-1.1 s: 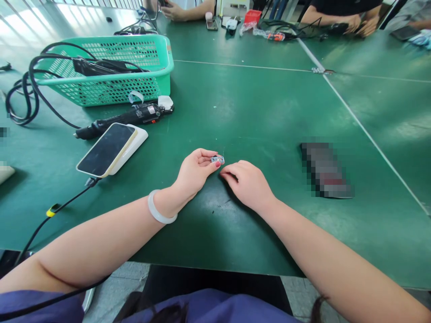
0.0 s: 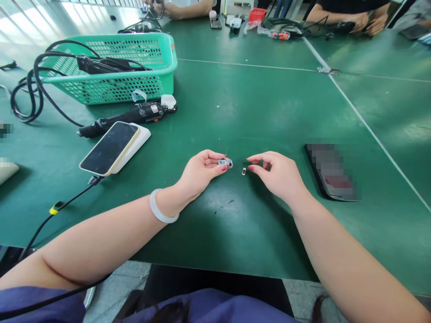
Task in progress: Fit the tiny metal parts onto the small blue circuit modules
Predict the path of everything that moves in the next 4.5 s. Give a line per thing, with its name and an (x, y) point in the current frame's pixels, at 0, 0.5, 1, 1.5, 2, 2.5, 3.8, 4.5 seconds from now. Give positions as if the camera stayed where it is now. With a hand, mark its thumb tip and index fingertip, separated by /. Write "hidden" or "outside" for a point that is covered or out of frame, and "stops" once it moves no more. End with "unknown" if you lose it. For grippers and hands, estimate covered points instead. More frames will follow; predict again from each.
tiny black piece: hidden hidden (227, 183) (226, 183) (233, 168) hidden hidden hidden
right hand: (250, 166)/(247, 161) (245, 171)/(240, 171) (246, 169)/(241, 175) (229, 181)/(228, 185) (241, 170)/(240, 176) (239, 170)/(235, 172) (237, 170)/(233, 173) (243, 171)/(240, 171)

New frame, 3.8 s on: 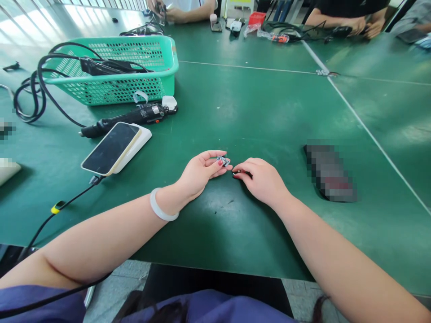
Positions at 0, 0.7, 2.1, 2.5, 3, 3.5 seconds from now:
tiny rectangular metal frame: (235, 173) (237, 170) (230, 165) stops
left hand: (225, 160)/(226, 155) (228, 166)/(226, 156) (234, 174)/(227, 166) (234, 173)/(227, 165) stops

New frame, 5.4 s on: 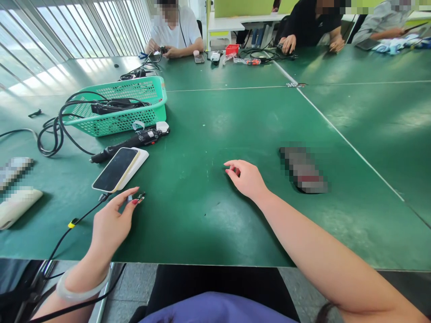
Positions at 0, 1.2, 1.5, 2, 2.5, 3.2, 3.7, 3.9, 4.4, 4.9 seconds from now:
small blue circuit module: hidden (199, 169) (197, 167) (206, 174) (208, 175) stops
tiny rectangular metal frame: hidden (201, 185) (201, 185) (213, 183) (217, 186) stops
right hand: (228, 170)/(224, 167) (215, 183)/(213, 186) (205, 184)/(203, 186) (215, 176)/(212, 181) stops

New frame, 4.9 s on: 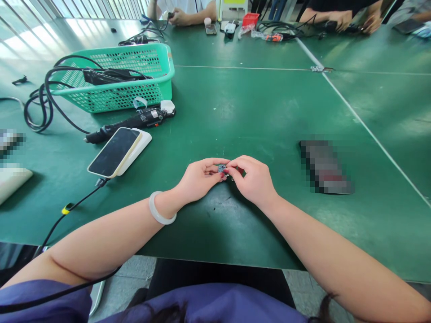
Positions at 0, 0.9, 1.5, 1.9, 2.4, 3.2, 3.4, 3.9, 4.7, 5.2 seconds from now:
small blue circuit module: (222, 169) (219, 164) (220, 169) (216, 161) (220, 168) (222, 168) (220, 167) (220, 169) stops
tiny black piece: (225, 180) (225, 180) (225, 180) (225, 180) hidden hidden hidden (247, 185) hidden hidden
left hand: (226, 175)/(230, 163) (220, 166)/(219, 160) (227, 175)/(223, 166) (219, 164)/(217, 154) (226, 175)/(218, 166) (228, 175)/(219, 167) (226, 173)/(217, 165) (226, 174)/(218, 166) stops
right hand: (228, 168)/(226, 172) (231, 173)/(229, 178) (229, 168)/(223, 171) (227, 179)/(226, 178) (230, 170)/(229, 173) (230, 167)/(232, 173) (236, 165)/(234, 170) (252, 182)/(249, 186) (245, 185)/(244, 191) (240, 168)/(231, 171)

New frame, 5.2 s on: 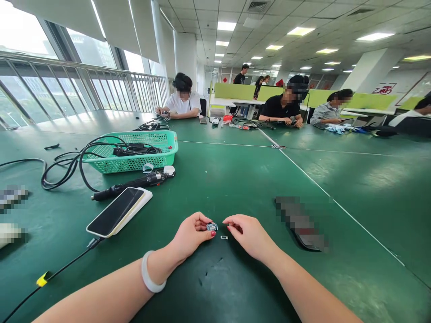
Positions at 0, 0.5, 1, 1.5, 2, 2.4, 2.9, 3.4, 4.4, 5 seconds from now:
small blue circuit module: (212, 227) (213, 229) (214, 230) stops
left hand: (220, 235)/(210, 225) (220, 238)/(211, 226) (220, 239)/(212, 227) (221, 244)/(214, 231) (221, 246)/(215, 234) (222, 246)/(215, 233) (222, 243)/(215, 231) stops
right hand: (230, 226)/(224, 229) (227, 227)/(220, 225) (224, 233)/(216, 230) (223, 236)/(215, 234) (224, 237)/(216, 236) (225, 236)/(217, 237) (224, 233)/(218, 233) (223, 232)/(220, 232) (222, 235)/(221, 239) (224, 233)/(220, 237)

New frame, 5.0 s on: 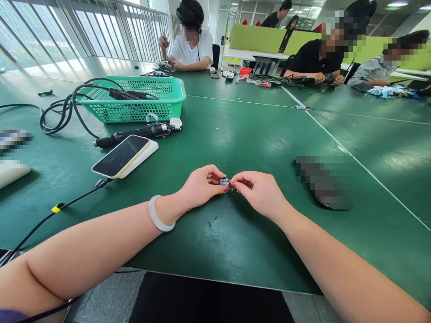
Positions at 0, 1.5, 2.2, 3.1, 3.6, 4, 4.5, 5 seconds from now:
small blue circuit module: (225, 182) (224, 176) (225, 175) (227, 178) (227, 180) (228, 182) (223, 178) (220, 173)
left hand: (230, 190)/(224, 180) (231, 183)/(220, 176) (230, 182)/(223, 173) (233, 185)/(228, 175) (235, 189)/(225, 176) (235, 190)/(226, 177) (232, 184)/(223, 175) (227, 179)/(219, 170)
right hand: (234, 182)/(230, 186) (230, 177)/(232, 182) (230, 177)/(233, 182) (236, 175)/(233, 178) (231, 179)/(233, 181) (233, 179)/(233, 183) (230, 174)/(227, 183) (233, 174)/(226, 174)

